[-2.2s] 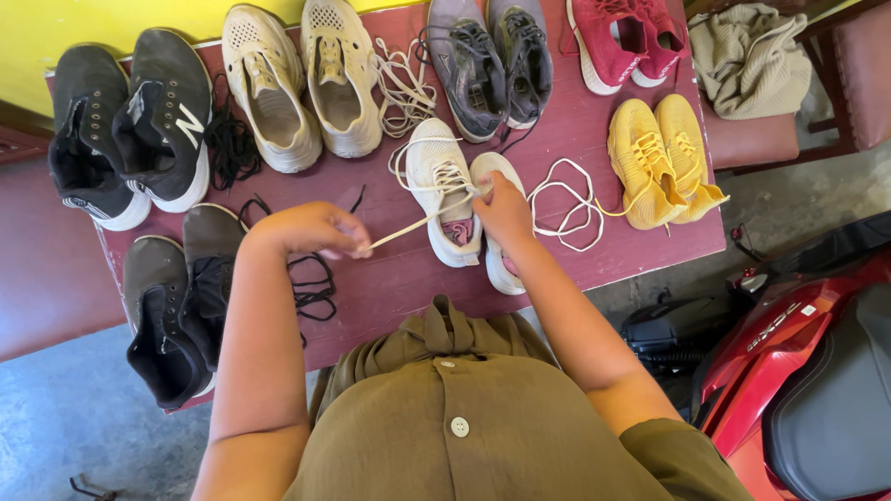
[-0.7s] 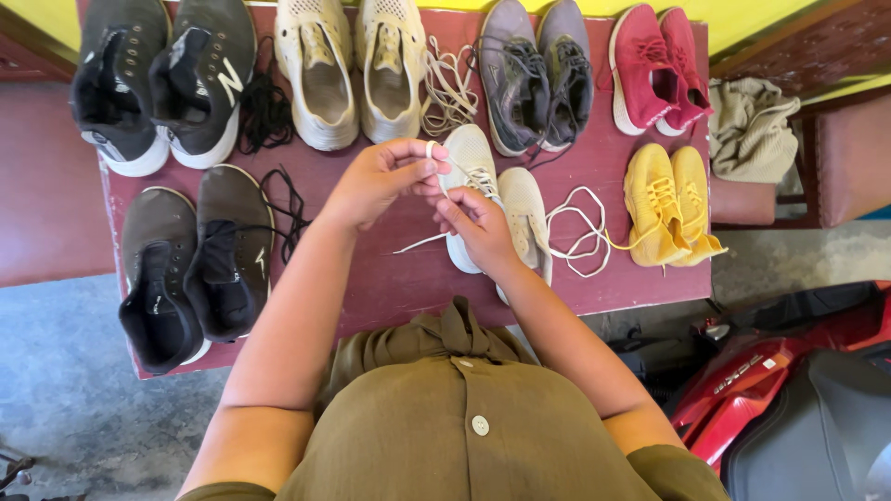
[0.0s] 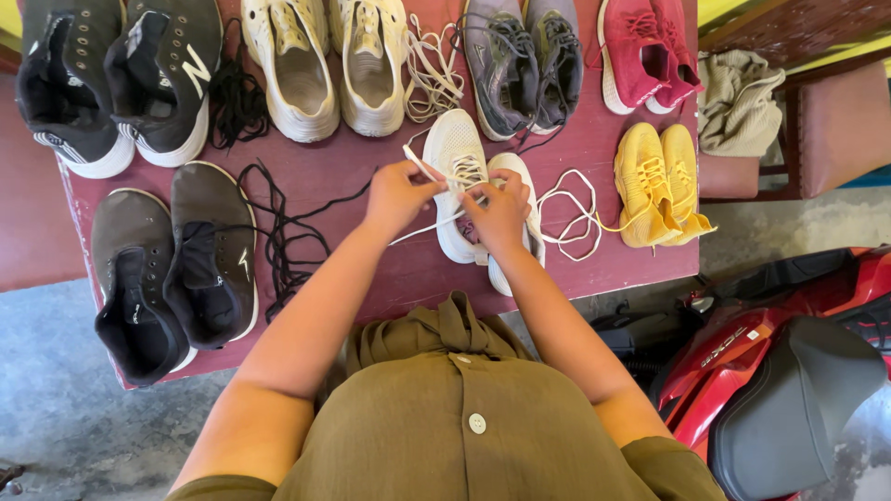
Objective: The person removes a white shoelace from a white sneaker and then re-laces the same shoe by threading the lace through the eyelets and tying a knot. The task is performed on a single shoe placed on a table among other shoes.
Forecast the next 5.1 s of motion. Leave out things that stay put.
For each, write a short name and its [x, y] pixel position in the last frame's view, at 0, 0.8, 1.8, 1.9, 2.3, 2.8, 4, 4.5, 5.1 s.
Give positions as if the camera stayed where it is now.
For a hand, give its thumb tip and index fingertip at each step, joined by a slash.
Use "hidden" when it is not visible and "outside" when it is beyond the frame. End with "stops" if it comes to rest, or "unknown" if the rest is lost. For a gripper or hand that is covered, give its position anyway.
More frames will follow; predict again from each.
white knit sneaker: [457, 185] [461, 185] [460, 183] [460, 182] [463, 182] [463, 180] [479, 242] stops
white knit sneaker: [518, 223] [518, 223] [518, 223] [518, 223] [518, 223] [518, 223] [537, 245] [556, 260] [556, 260]
white shoelace: [448, 184] [455, 176] [459, 177] [462, 177] [492, 191] [476, 196] [471, 258] stops
white shoelace: [569, 216] [569, 216] [569, 216] [569, 216] [569, 216] [569, 216] [581, 223] [601, 260] [686, 249]
left hand: [441, 186]/[440, 179] [459, 192]/[449, 185] [461, 206]/[447, 202] [457, 204]/[442, 206] [452, 203]/[439, 207] [456, 209]/[435, 208] [519, 254]/[515, 238] [594, 253]/[609, 229] [643, 206]/[626, 205]
right hand: [459, 200]/[469, 200] [468, 207]/[471, 202] [472, 206]/[479, 203] [481, 207]/[485, 208] [635, 183]/[628, 193] [492, 213]/[498, 217] [554, 258]/[560, 243] [593, 243]/[590, 239] [743, 291]/[731, 296]

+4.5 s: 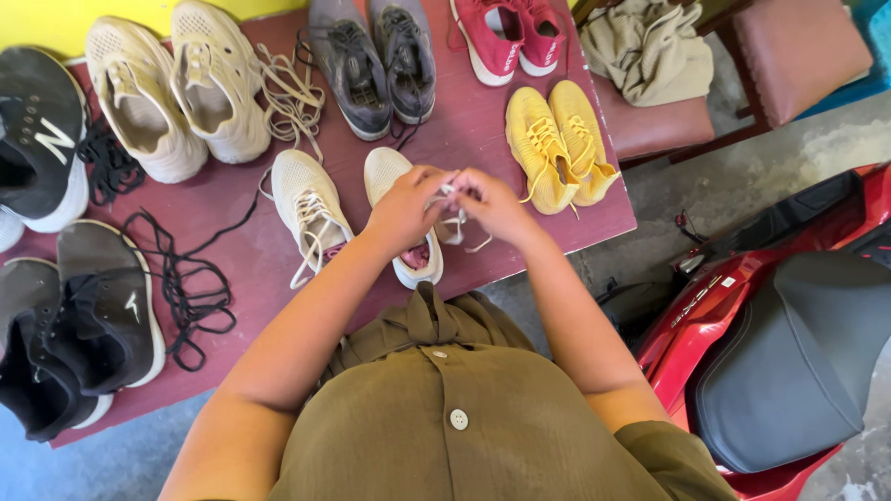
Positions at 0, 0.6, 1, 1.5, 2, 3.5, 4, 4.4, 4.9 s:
white shoelace: [455, 209] [479, 160] [486, 198] [515, 211] [460, 220] [488, 272] [477, 226] [486, 181] [492, 173]
left hand: [444, 203]/[450, 177] [412, 132]/[411, 139] [403, 143]/[417, 147] [389, 192]/[381, 189] [428, 198]/[445, 192] [195, 57]/[207, 52] [448, 213]/[453, 211] [434, 155]/[434, 87] [440, 132]/[447, 96]
right hand: [453, 197]/[452, 195] [558, 190]/[558, 200] [563, 229]/[564, 218] [783, 280]/[775, 267] [555, 246]/[572, 218] [874, 358]/outside [454, 173]/[452, 194] [485, 157]/[471, 186] [493, 132]/[495, 171]

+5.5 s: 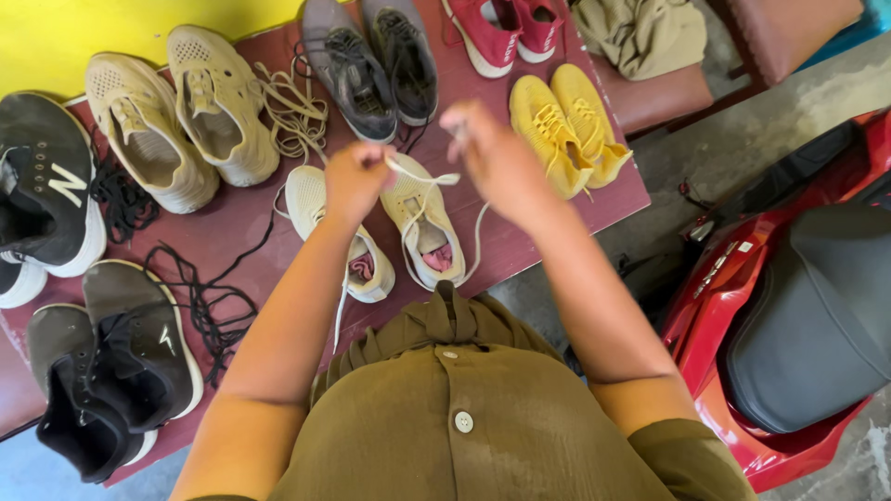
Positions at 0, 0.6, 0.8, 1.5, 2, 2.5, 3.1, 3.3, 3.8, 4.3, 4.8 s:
white knit sneaker: [422, 223] [422, 223] [422, 223] [422, 223] [422, 223] [422, 223] [412, 238] stops
white shoelace: [434, 188] [456, 270] [453, 270] [450, 303] [431, 180] [453, 124] [439, 135] stops
left hand: [392, 159]/[393, 155] [123, 12]/[131, 10] [238, 65]/[241, 56] [405, 242]/[405, 235] [368, 178]/[369, 169] [379, 208]/[377, 202] [386, 222]/[381, 216] stops
right hand: [464, 143]/[450, 121] outside [570, 74]/[560, 71] [458, 309]/[467, 299] [501, 166]/[500, 147] [449, 212]/[451, 206] [422, 220]/[424, 217] [422, 222]/[426, 218] [421, 223]/[419, 221] [417, 225]/[422, 222] [401, 242]/[408, 239]

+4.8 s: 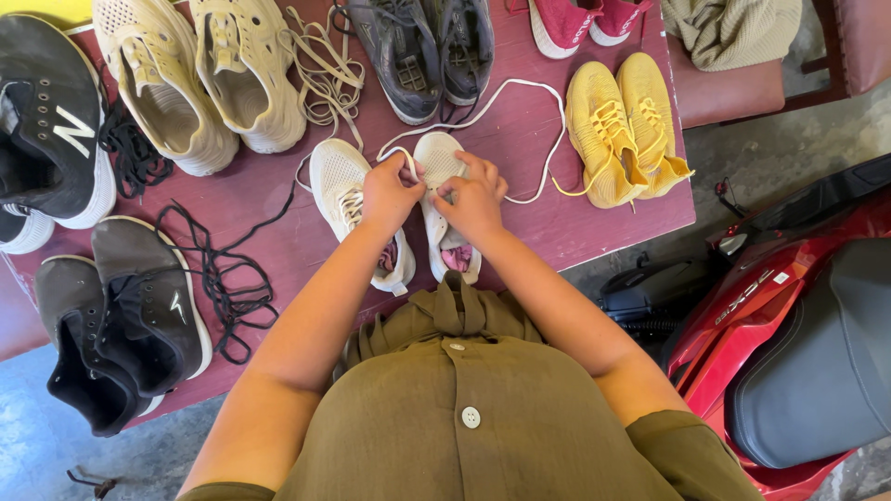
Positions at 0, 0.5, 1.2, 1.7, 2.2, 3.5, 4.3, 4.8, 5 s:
white shoelace: [497, 90] [500, 91] [504, 92] [501, 92] [501, 90] [504, 94] [509, 120] stops
left hand: [422, 184]/[418, 174] [430, 187]/[423, 177] [433, 192]/[419, 179] [432, 204]/[415, 180] [425, 205]/[415, 181] [432, 205]/[414, 177] [436, 216]/[436, 211] [441, 217]/[440, 201] [440, 214]/[434, 199]
right hand: [434, 204]/[443, 202] [437, 206]/[444, 204] [443, 213]/[437, 205] [437, 240]/[434, 210] [436, 220]/[430, 200] [482, 204]/[485, 210] [448, 217]/[455, 189] [457, 210]/[448, 180] [451, 208]/[444, 187]

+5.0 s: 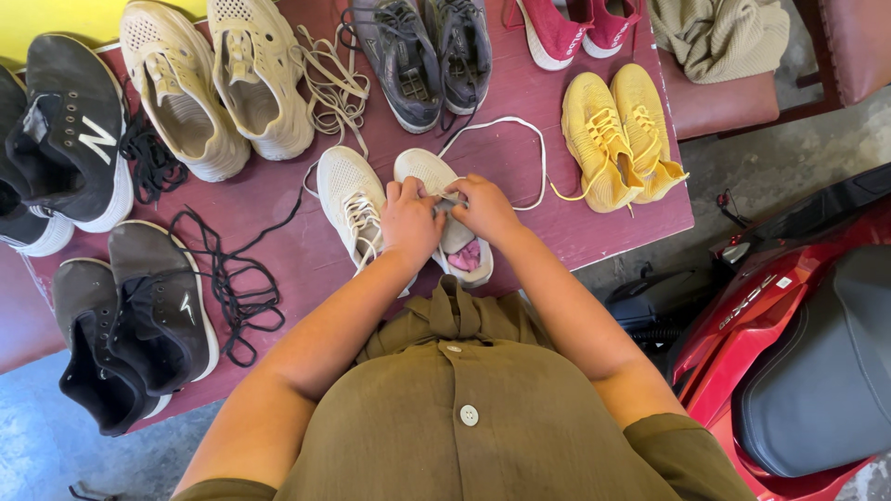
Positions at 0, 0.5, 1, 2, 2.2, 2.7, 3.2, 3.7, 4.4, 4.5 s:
white knit sneaker: [445, 218] [447, 210] [500, 194] [508, 188] [509, 185] [509, 185] [506, 188] [506, 193] [518, 200] [518, 200]
white shoelace: [501, 125] [509, 119] [538, 101] [548, 97] [548, 94] [553, 92] [535, 141] [541, 158] [517, 153] [518, 152]
left hand: [443, 216]/[437, 202] [436, 197]/[449, 188] [507, 196]/[506, 180] [517, 174]/[517, 165] [517, 166]/[515, 160] [509, 177]/[510, 167] [491, 203]/[482, 201] [523, 210]/[512, 212] [491, 207]/[482, 210] [491, 205]/[483, 209]
right hand: [454, 211]/[447, 190] [463, 201]/[459, 186] [518, 186]/[521, 174] [522, 185]/[521, 172] [523, 182]/[522, 170] [523, 180]/[529, 173] [531, 182]/[534, 175] [524, 188]/[535, 175] [505, 225]/[500, 185] [504, 223]/[495, 194]

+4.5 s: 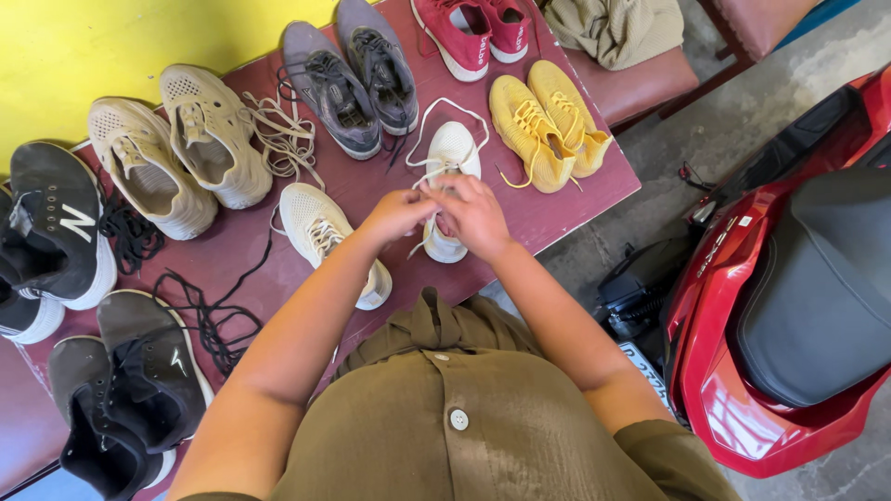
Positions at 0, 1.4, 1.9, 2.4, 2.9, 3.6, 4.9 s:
white knit sneaker: [450, 191] [450, 191] [448, 190] [441, 210] [444, 188] stops
white shoelace: [444, 150] [451, 137] [457, 127] [450, 108] [426, 130] [423, 115] [441, 134]
left hand: [436, 206]/[433, 214] [443, 171]/[450, 163] [459, 138]/[461, 137] [472, 137]/[475, 135] [408, 132]/[414, 126] [381, 140]/[390, 135] [432, 163]/[435, 149]
right hand: [446, 215]/[427, 188] [454, 181]/[457, 177] [432, 199]/[459, 162] [425, 173]/[443, 137] [415, 186]/[410, 163] [414, 124]/[409, 128] [444, 171]/[444, 166]

